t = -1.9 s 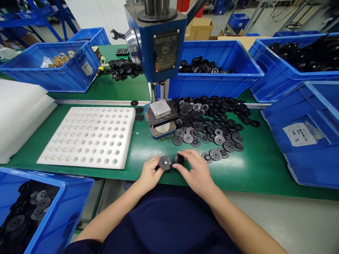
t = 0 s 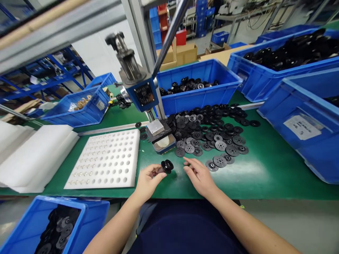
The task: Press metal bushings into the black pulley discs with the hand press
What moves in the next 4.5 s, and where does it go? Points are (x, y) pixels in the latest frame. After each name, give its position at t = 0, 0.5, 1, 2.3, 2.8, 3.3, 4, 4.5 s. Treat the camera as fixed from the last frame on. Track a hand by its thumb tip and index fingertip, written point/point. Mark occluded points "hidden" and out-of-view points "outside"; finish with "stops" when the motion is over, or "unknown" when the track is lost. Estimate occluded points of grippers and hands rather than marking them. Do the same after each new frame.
press lever with red knob: (176, 23) (176, 23) (176, 23) hidden (218, 94) (210, 101) (200, 110) (191, 113)
black pulley disc: (165, 167) (150, 126) (153, 124) (153, 123) (152, 123) (153, 124) stops
black pulley disc with hub: (169, 164) (149, 122) (153, 120) (154, 119) (153, 118) (155, 119) (154, 121) (153, 122)
left hand: (165, 173)/(164, 170) (155, 120)/(153, 118) (158, 122)/(156, 116) (159, 120)/(160, 116) (159, 120)/(159, 114) (160, 121)/(159, 117) (159, 121)/(156, 120) (157, 120)/(154, 122)
right hand: (183, 166)/(179, 158) (188, 164)/(185, 162) unknown

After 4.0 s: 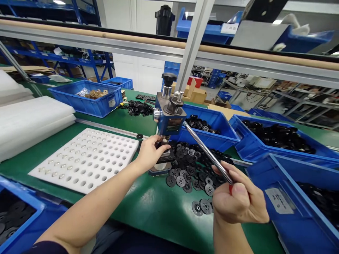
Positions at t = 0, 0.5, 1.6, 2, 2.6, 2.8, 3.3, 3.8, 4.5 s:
press lever with red knob: (208, 152) (199, 152) (199, 153) (197, 150) (233, 89) stops
black pulley disc: (160, 145) (161, 147) (161, 146) (160, 145) (158, 207) (155, 211) (156, 215) (158, 212) (164, 207)
black pulley disc with hub: (163, 143) (163, 144) (163, 143) (162, 143) (161, 205) (158, 210) (159, 216) (161, 213) (167, 208)
small metal bushing: hidden hidden hidden hidden (161, 206) (159, 210) (160, 216) hidden hidden
left hand: (168, 145)/(165, 143) (167, 144)/(163, 144) (168, 146)/(162, 144) (166, 144)/(160, 143) (157, 200)/(157, 204) (155, 204)/(156, 206) (153, 208)/(154, 204) (154, 209)/(153, 199) (159, 206)/(157, 200)
right hand: (235, 183)/(233, 175) (218, 180)/(213, 170) (217, 185)/(214, 172) (216, 182)/(212, 173) (175, 213)/(170, 200) (168, 214)/(160, 206) (167, 218)/(161, 214) (165, 215)/(164, 213) (162, 215)/(162, 204)

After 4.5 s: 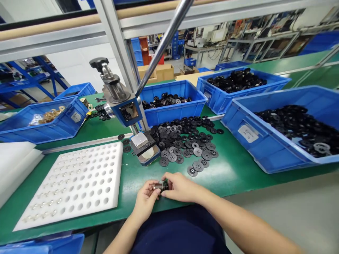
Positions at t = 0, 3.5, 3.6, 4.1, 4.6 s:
metal mandrel pin: (158, 187) (147, 183) (149, 183) (162, 181) hidden
black pulley disc: hidden (170, 164) (170, 164) (165, 172) (162, 174)
small metal bushing: hidden (145, 179) (149, 180) (164, 179) (161, 179)
left hand: (159, 187)/(158, 183) (148, 181)/(145, 179) (153, 181)/(150, 178) (168, 182)/(167, 179) (163, 178)/(162, 182)
right hand: (164, 193)/(161, 184) (169, 165)/(167, 164) (169, 165)/(167, 164) (168, 174)/(163, 171) (165, 181)/(159, 172)

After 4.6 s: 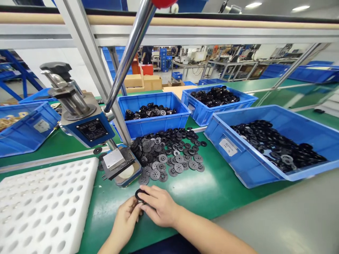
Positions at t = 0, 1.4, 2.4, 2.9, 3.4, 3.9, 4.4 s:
black pulley disc: (141, 195) (136, 194) (139, 204) (140, 204) (139, 200) (108, 185) (116, 156)
black pulley disc with hub: hidden (154, 192) (143, 203) (143, 203) (141, 199) (110, 179) (116, 152)
small metal bushing: (140, 202) (135, 194) hidden hidden hidden hidden hidden
left hand: (143, 202)/(142, 205) (140, 197)/(142, 196) (144, 204)/(147, 203) (142, 204)/(146, 202) (142, 203)/(144, 202) (114, 192)/(108, 187) (108, 150)/(102, 147)
right hand: (144, 206)/(138, 194) (151, 196)/(149, 188) (137, 211)/(136, 199) (138, 210)/(136, 197) (138, 207)/(137, 194) (149, 181)/(145, 185) (149, 184)/(147, 187)

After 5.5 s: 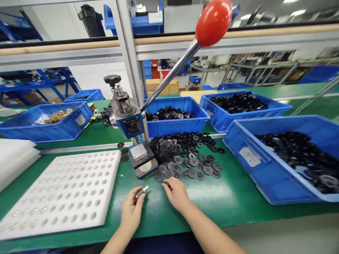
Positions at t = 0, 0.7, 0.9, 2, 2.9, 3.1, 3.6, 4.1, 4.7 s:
metal mandrel pin: (140, 192) (145, 190) (144, 190) (148, 195) (145, 193) hidden hidden hidden hidden
black pulley disc: hidden hidden hidden (156, 185) (150, 186) (145, 185) (135, 181) (144, 182) (146, 183)
small metal bushing: (145, 188) (150, 186) (149, 187) (152, 192) (148, 190) (145, 187) (135, 181) (143, 180) (146, 181)
left hand: (144, 193)/(142, 189) (148, 190)/(148, 187) (147, 189)/(147, 182) (152, 195)/(152, 190) (150, 192)/(149, 190) (146, 191)/(144, 186) (137, 180)/(135, 181) (146, 184)/(144, 183) (148, 184)/(147, 188)
right hand: (164, 184)/(163, 183) (163, 167)/(160, 157) (161, 165)/(157, 158) (155, 186)/(154, 183) (151, 194)/(145, 185) (148, 202)/(144, 185) (148, 194)/(142, 188) (155, 187)/(151, 183) (154, 189)/(156, 179)

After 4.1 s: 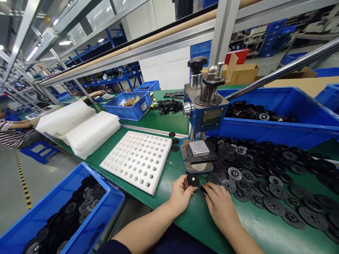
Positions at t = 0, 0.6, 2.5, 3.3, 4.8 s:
black pulley disc: (193, 180) (196, 182) (203, 189) (194, 186) (194, 191)
black pulley disc with hub: hidden (210, 193) (219, 195) (214, 188) (197, 193)
small metal bushing: (193, 179) (196, 181) (204, 188) (194, 185) hidden
left hand: (197, 184)/(193, 181) (200, 185)/(196, 189) (204, 196)/(205, 196) (197, 191)/(197, 189) (196, 192)/(201, 193)
right hand: (205, 192)/(200, 185) (204, 194)/(206, 184) (217, 199)/(217, 190) (208, 189)/(210, 180) (194, 195)/(194, 186)

